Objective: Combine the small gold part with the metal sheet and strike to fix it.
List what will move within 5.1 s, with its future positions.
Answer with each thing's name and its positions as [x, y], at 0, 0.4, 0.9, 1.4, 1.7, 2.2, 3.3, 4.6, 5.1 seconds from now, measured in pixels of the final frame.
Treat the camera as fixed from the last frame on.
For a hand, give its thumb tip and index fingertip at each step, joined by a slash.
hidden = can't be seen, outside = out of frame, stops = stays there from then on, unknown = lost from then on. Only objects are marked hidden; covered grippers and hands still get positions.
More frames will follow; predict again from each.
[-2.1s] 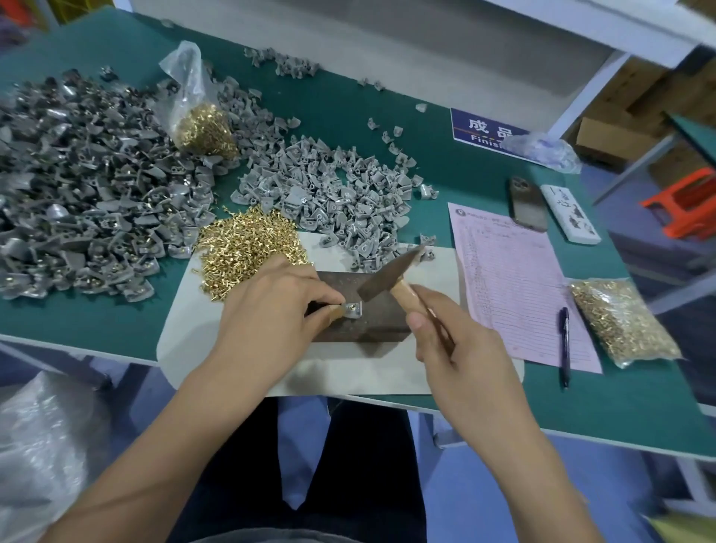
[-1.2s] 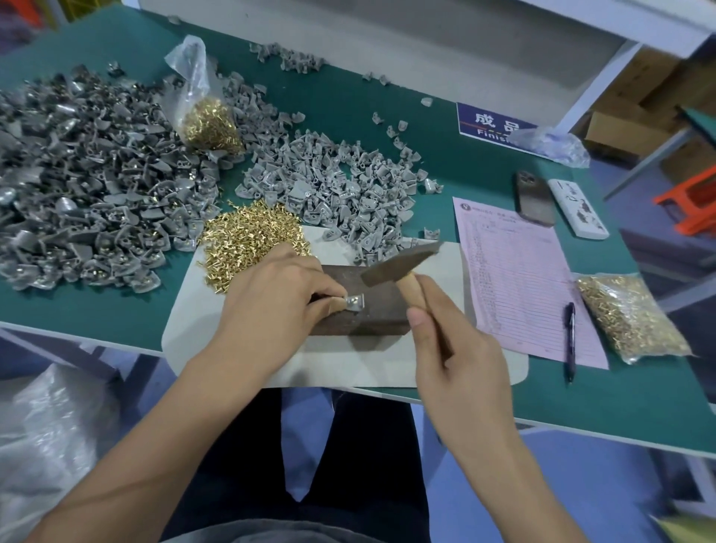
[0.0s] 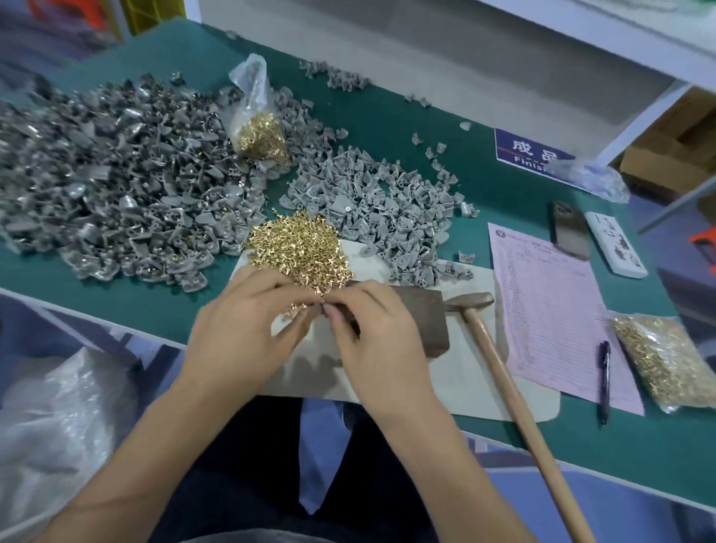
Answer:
small grey metal piece: [322, 306] [201, 314] hidden hidden hidden hidden hidden hidden hidden
small gold rivet: hidden hidden hidden hidden [328, 279] [423, 288] [463, 289] [422, 302] [382, 308]
left hand: [316, 311]/[317, 303] [187, 326]/[184, 312] [196, 316]/[203, 305] [298, 300]/[300, 297] [320, 280]/[315, 265] [421, 288]/[423, 273] [409, 267]/[416, 260] [385, 316]/[395, 304] [376, 315]/[380, 310]
right hand: [336, 308]/[331, 300] [216, 304]/[220, 306] [240, 276]/[236, 276] [340, 283]/[334, 280] [335, 287]/[332, 273] [422, 299]/[422, 288] [463, 295]/[465, 287] [424, 308]/[423, 300] [385, 310]/[380, 309]

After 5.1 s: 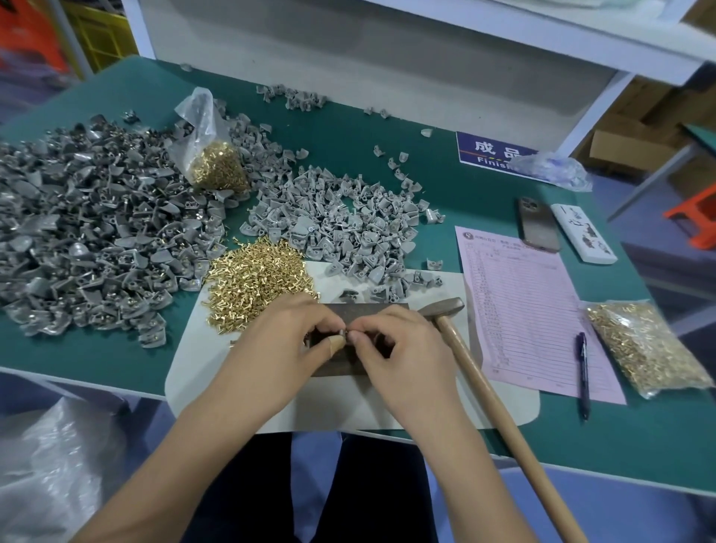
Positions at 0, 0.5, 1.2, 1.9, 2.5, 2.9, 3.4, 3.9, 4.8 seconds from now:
hammer with wooden handle: [500, 416] [500, 416] [457, 315] [387, 322] [381, 334] [458, 317] [458, 382] stops
small grey metal piece: [346, 335] [345, 335] [351, 338] [350, 337] [350, 338] [350, 338] [300, 324] [137, 347] hidden
left hand: [342, 338]/[344, 333] [342, 338]/[337, 335] [346, 336]/[340, 332] [345, 337]/[343, 327] [345, 339]/[341, 327] [344, 336]/[338, 331] [298, 334]/[299, 324] [134, 367]/[131, 353] [278, 328]/[281, 323]
right hand: [350, 332]/[345, 332] [353, 327]/[344, 327] [462, 322]/[459, 318] [405, 326]/[390, 306] [398, 339]/[385, 317] [467, 333]/[455, 300] [310, 321]/[306, 319] [149, 343]/[147, 345] [335, 298]/[332, 298]

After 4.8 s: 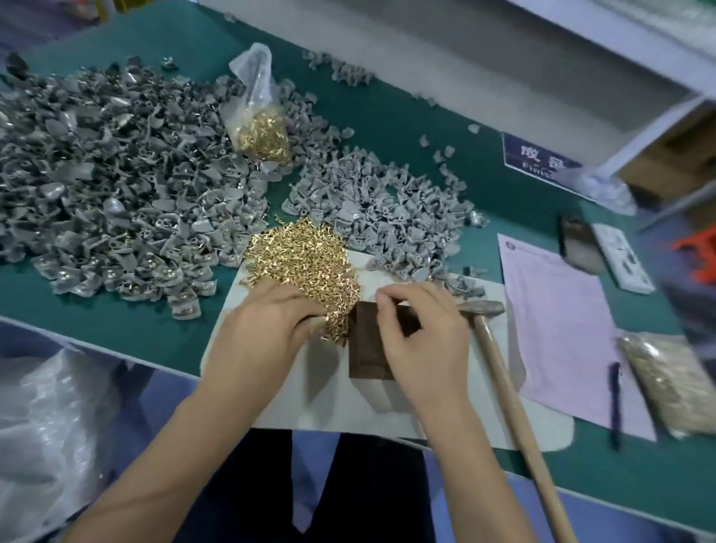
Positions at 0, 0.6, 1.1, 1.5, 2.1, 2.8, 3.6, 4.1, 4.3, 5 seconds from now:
hammer with wooden handle: [515, 414] [515, 414] [515, 414] [515, 414] [515, 414] [515, 414] [503, 341] [517, 336] [475, 349] [463, 352]
small grey metal piece: hidden hidden [404, 292] [397, 288] [421, 329] [403, 342] stops
small gold rivet: hidden [414, 303] [461, 294] [461, 297] [449, 323] [405, 337] stops
left hand: [322, 320]/[324, 314] [411, 296]/[407, 285] [413, 265]/[411, 259] [401, 293]/[403, 283] [411, 328]/[419, 324] [395, 342]/[400, 332] [400, 339]/[398, 334] stops
right hand: [387, 298]/[383, 297] [404, 309]/[407, 290] [466, 293]/[466, 289] [459, 304]/[462, 300] [454, 327]/[454, 327] [411, 342]/[410, 347] [471, 304]/[474, 296] [521, 336]/[500, 328] [486, 348]/[470, 376] [475, 352]/[455, 319]

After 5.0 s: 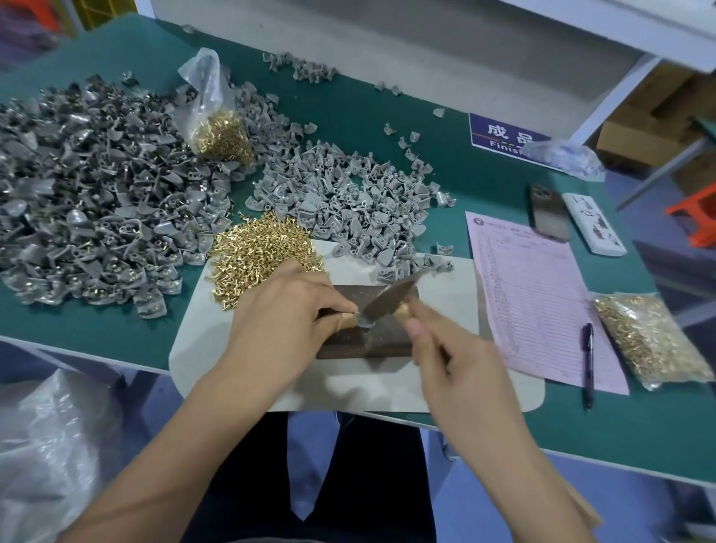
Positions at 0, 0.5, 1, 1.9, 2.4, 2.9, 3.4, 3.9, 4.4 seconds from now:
hammer with wooden handle: [407, 317] [412, 307] [460, 293] [495, 397] stops
dark steel block: [369, 325] [369, 325] [369, 325] [377, 346] [368, 345] stops
small grey metal piece: [365, 320] [365, 320] [364, 321] [370, 343] [195, 321] [141, 315] hidden hidden hidden
small gold rivet: [365, 318] [365, 319] [363, 320] [371, 342] hidden hidden hidden hidden hidden
left hand: [359, 318]/[356, 309] [357, 321]/[354, 309] [360, 322]/[354, 310] [362, 343]/[362, 336] [190, 334]/[187, 317] [146, 335]/[145, 331] [298, 332]/[299, 314] [313, 313]/[322, 302] [317, 302]/[318, 295]
right hand: [423, 317]/[406, 290] [420, 315]/[407, 286] [458, 295]/[451, 267] [417, 340]/[425, 327] [200, 316]/[202, 317] [150, 298]/[150, 300] [371, 280]/[368, 285] [375, 293]/[370, 294] [373, 291]/[368, 295]

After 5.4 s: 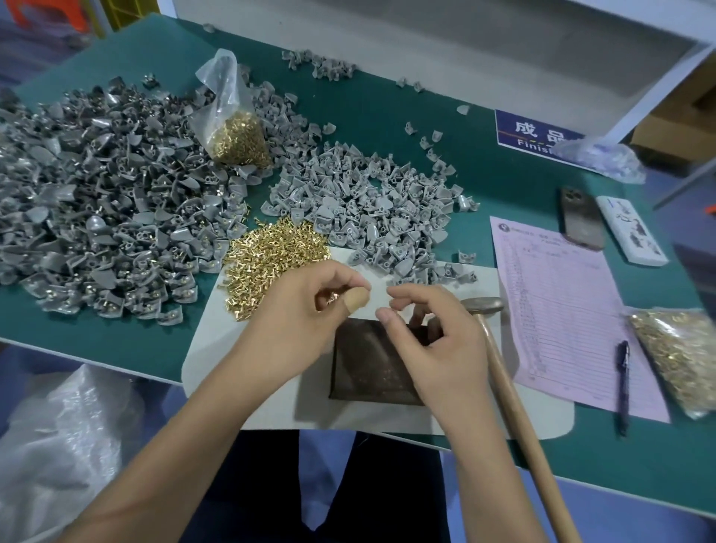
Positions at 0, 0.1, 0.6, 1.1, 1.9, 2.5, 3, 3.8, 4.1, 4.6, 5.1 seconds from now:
hammer with wooden handle: [515, 412] [515, 412] [515, 412] [515, 412] [515, 412] [515, 412] [515, 412] [474, 369] [503, 354] [460, 375] [530, 371]
small grey metal piece: hidden hidden hidden [399, 293] [385, 362] [381, 362] [384, 363] [393, 359] stops
small gold rivet: [368, 291] [385, 295] [449, 292] [455, 289] [388, 359] [382, 358] [384, 359] [394, 356] stops
left hand: [363, 290]/[366, 288] [385, 296]/[383, 285] [415, 292]/[390, 287] [397, 294]/[389, 288] [387, 365]/[381, 355] [376, 361]/[383, 348] [383, 362]/[383, 354] [387, 357]/[384, 350] stops
right hand: [387, 310]/[391, 294] [387, 310]/[391, 294] [451, 295]/[456, 300] [458, 290]/[455, 274] [397, 366]/[387, 364] [388, 355]/[381, 358] [389, 357]/[382, 353] [478, 371]/[461, 360] [509, 360]/[502, 319] [462, 372]/[457, 337] [520, 370]/[510, 313]

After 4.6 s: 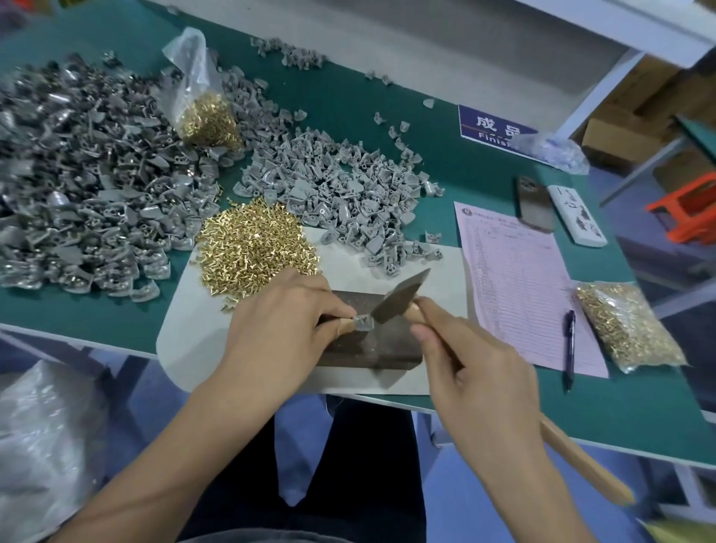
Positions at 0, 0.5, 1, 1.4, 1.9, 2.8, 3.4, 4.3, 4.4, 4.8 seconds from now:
hammer with wooden handle: [423, 322] [487, 330] [409, 340] stops
small grey metal piece: [364, 322] [364, 323] [322, 302] [167, 316] [130, 289] [130, 298] [129, 304] stops
left hand: [356, 322]/[355, 313] [357, 322]/[354, 312] [311, 311]/[317, 300] [160, 329]/[157, 315] [129, 317]/[117, 303] [217, 308]/[222, 275] [232, 296]/[235, 283] [407, 265]/[403, 244] [401, 268]/[406, 239] [383, 267]/[397, 253]
right hand: [426, 327]/[421, 297] [479, 333]/[471, 283] [333, 307]/[325, 298] [172, 308]/[172, 309] [141, 274]/[143, 278] [268, 263]/[264, 262] [277, 267]/[268, 267] [451, 270]/[447, 268] [456, 275]/[451, 275] [450, 285]/[447, 288]

